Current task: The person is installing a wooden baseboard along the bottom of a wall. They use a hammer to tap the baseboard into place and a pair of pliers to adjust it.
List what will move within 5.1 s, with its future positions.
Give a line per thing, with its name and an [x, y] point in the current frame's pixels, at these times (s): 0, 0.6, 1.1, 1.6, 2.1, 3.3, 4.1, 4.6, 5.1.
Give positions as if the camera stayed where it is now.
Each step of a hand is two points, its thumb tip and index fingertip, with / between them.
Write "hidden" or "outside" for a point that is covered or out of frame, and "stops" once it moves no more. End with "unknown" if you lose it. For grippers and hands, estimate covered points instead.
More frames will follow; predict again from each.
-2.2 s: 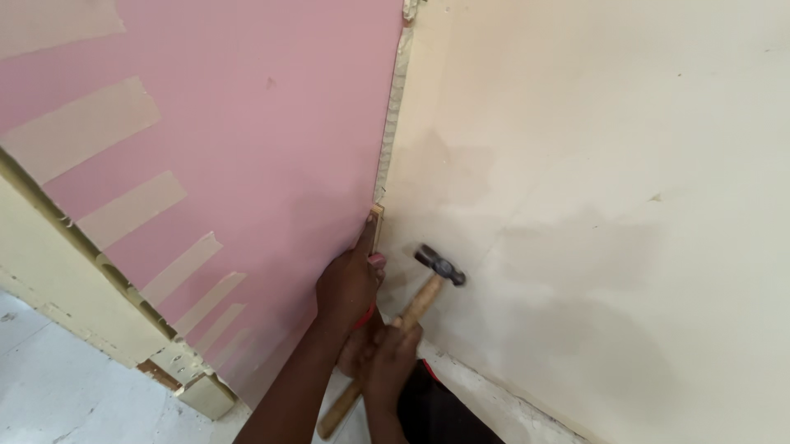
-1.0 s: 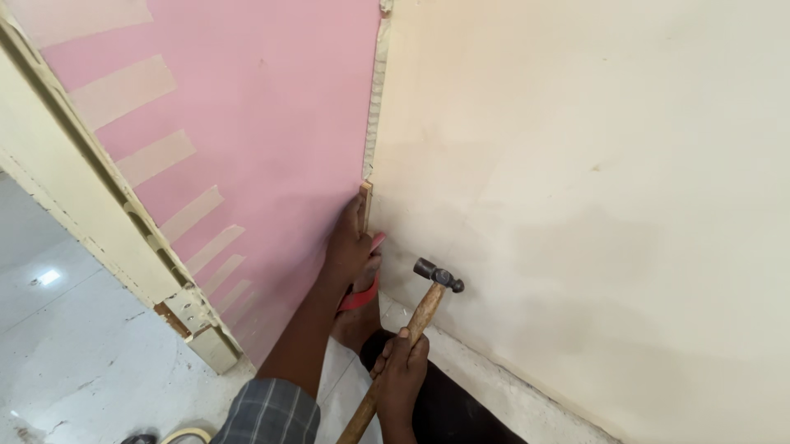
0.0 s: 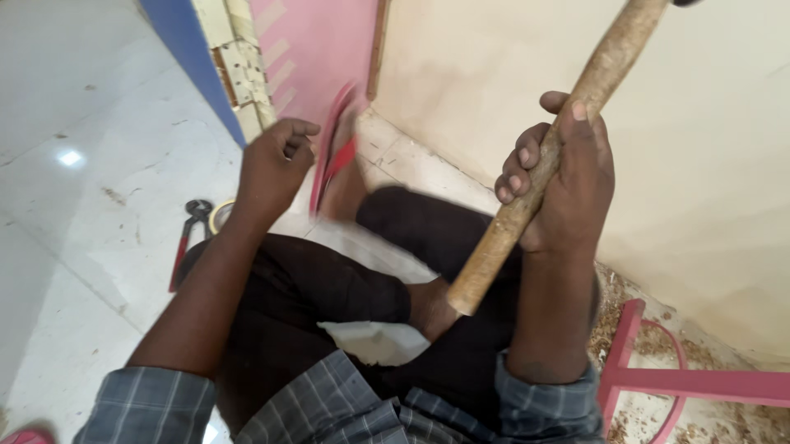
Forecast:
ball-peen hammer with wooden handle: [568, 136] [444, 193] [435, 186] [432, 193] [428, 193] [369, 122] [389, 158] [434, 179] [443, 162]
wooden strip with one white face: [378, 43] [378, 43] [378, 43] [378, 43] [378, 43] [378, 43] [381, 60] [374, 64] [401, 118]
left hand: [308, 148]/[311, 132] [371, 158]/[369, 158] [379, 144]/[381, 139] [384, 151]/[382, 151] [375, 135]/[371, 131] [357, 71]/[366, 52] [378, 40]/[380, 31] [374, 52]/[371, 41] [370, 90]/[371, 77]
right hand: [580, 105]/[547, 101] [435, 174]/[434, 178] [428, 168]/[428, 178] [424, 173]/[425, 183] [421, 174]/[422, 183] [363, 119]/[358, 124] [383, 147]/[384, 153] [426, 186]/[436, 178] [402, 129]/[407, 115]

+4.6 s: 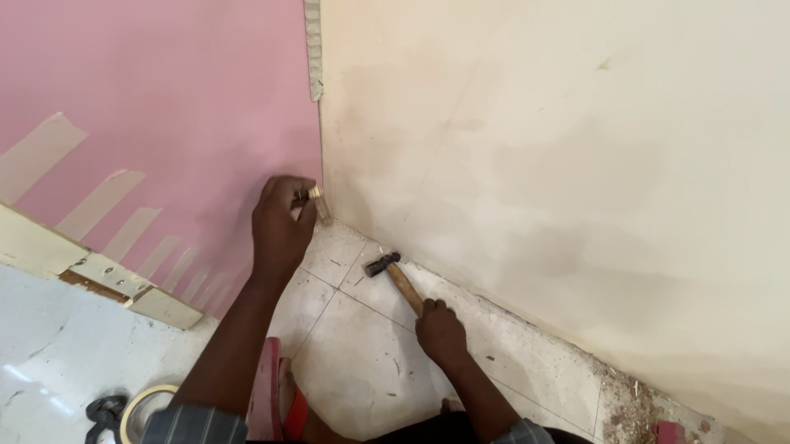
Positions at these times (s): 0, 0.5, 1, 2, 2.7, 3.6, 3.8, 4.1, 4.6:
ball-peen hammer with wooden handle: [421, 308] [435, 320] [435, 320] [431, 300] [430, 297] [426, 312] [426, 312] [425, 289] [418, 298]
wooden strip with one white face: [320, 205] [369, 290] [375, 309] [329, 283] [334, 295] [332, 305] [332, 305] [325, 301] [324, 305]
left hand: [316, 198]/[309, 186] [318, 277]/[316, 255] [310, 278]/[317, 266] [328, 309]/[320, 287] [312, 318]/[314, 318] [331, 313]/[331, 311] [328, 316]/[328, 316] [318, 317]/[317, 317] [307, 335]/[305, 335]
right hand: [413, 319]/[423, 303] [373, 302]/[377, 280] [368, 315]/[373, 301] [406, 290]/[403, 281] [412, 286]/[418, 285] [331, 317]/[336, 300] [343, 318]/[347, 298] [424, 282]/[431, 265] [416, 296]/[426, 285]

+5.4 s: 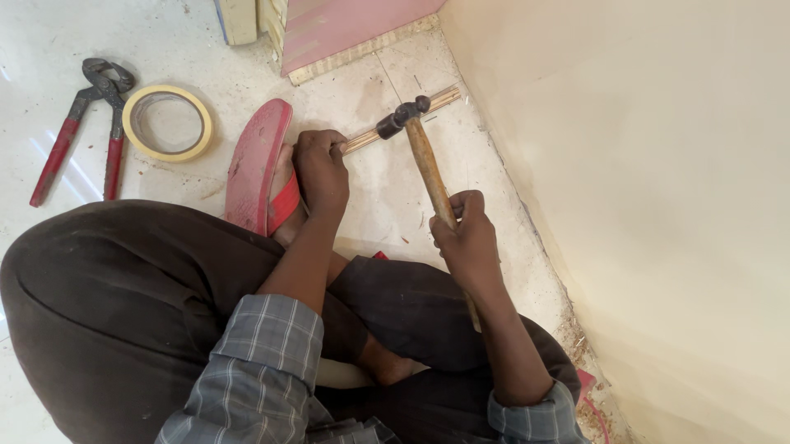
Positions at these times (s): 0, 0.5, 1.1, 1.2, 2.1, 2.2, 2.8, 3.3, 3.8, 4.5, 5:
ball-peen hammer with wooden handle: [442, 207] [438, 211] [426, 204] [422, 203] [420, 195] [419, 198] [416, 201] [413, 199] [421, 198] [407, 200] [410, 208]
left hand: [339, 146]/[343, 142] [353, 152]/[352, 147] [356, 156]/[353, 156] [355, 155]/[353, 157] [352, 157]/[351, 154] [352, 157]/[349, 153] [350, 156]/[350, 154] [349, 155]/[348, 156] [347, 164]/[340, 152] [345, 159]/[340, 148] [343, 159]/[340, 150]
right hand: [432, 220]/[450, 208] [429, 223]/[446, 211] [432, 228]/[442, 202] [429, 225]/[439, 199] [427, 214]/[438, 193] [427, 216]/[436, 193] [425, 217]/[432, 197] [423, 217]/[431, 196] [428, 217]/[435, 179] [421, 219]/[414, 177] [417, 228]/[412, 189]

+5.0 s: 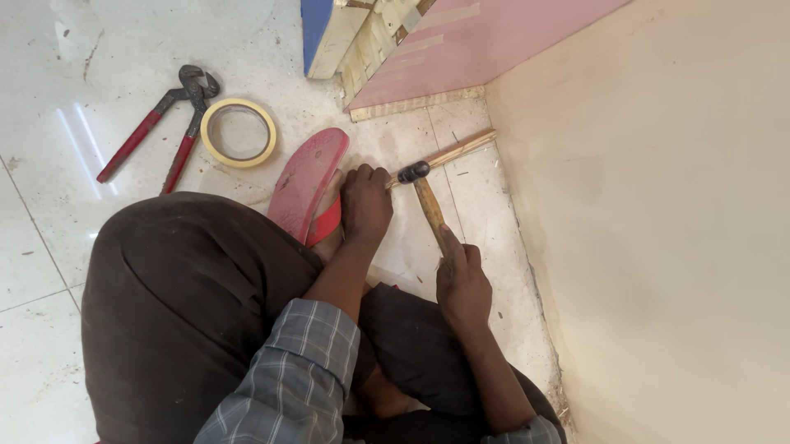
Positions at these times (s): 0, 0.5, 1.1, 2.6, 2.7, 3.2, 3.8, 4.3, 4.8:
right hand: [442, 264]/[446, 227] [443, 264]/[446, 228] [445, 262]/[448, 229] [436, 258]/[438, 220] [437, 255]/[444, 218] [446, 255]/[460, 216] [437, 259]/[448, 221] [434, 261]/[438, 224] [437, 261]/[441, 226]

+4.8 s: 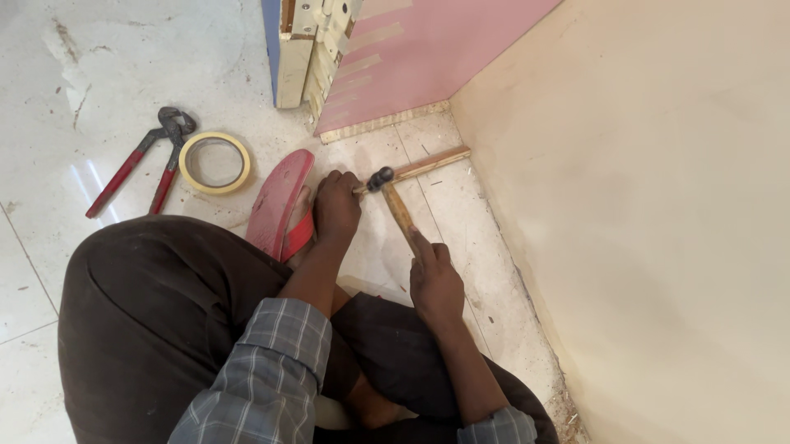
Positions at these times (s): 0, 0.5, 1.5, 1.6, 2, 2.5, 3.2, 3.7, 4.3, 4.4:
ball-peen hammer with wooden handle: [415, 244] [416, 240] [463, 234] [471, 238] [493, 257] [492, 254] [480, 260] stops
wooden strip with one white face: [400, 174] [399, 172] [394, 170] [394, 170] [409, 175] [409, 175] [395, 175] [380, 181] stops
left hand: [357, 193]/[356, 186] [359, 193]/[357, 186] [356, 188]/[356, 184] [355, 188]/[356, 183] [407, 201]/[410, 195] [433, 192]/[433, 188] [402, 178]/[412, 169] [425, 167]/[424, 163] stops
right hand: [416, 261]/[413, 226] [413, 259]/[413, 225] [456, 252]/[470, 215] [464, 254]/[480, 218] [492, 269]/[499, 235] [489, 268]/[500, 238] [473, 265]/[489, 245] stops

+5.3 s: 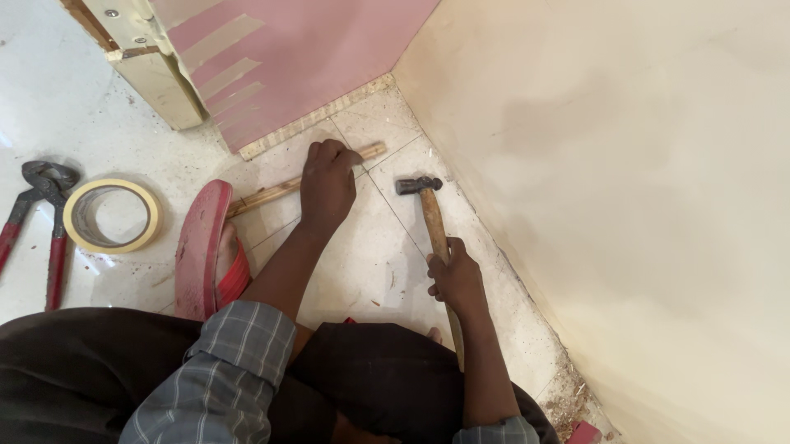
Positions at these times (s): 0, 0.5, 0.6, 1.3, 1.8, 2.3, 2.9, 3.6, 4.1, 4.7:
ball-peen hammer with wooden handle: [442, 259] [441, 256] [439, 246] [406, 220] [461, 242] outside outside [411, 291] [375, 294] [375, 294]
wooden strip with one white face: [306, 180] [296, 170] [299, 174] [304, 177] [314, 163] [293, 190] [244, 216] outside outside outside
red-handled pincer pliers: [35, 226] [35, 226] [35, 226] [35, 226] [35, 226] [35, 226] [35, 226] [35, 226] [101, 293] [112, 216]
left hand: [350, 167]/[358, 155] [337, 159]/[335, 146] [342, 164]/[340, 151] [341, 164]/[342, 157] [374, 152]/[357, 143] [406, 176]/[376, 164] [395, 198]/[353, 184] outside outside unknown
right hand: [430, 256]/[439, 246] [429, 252]/[434, 242] [426, 247]/[440, 230] [399, 232]/[414, 216] [433, 242]/[454, 229] [478, 323]/[500, 311] [464, 347]/[494, 329] [411, 249]/[420, 265] outside outside

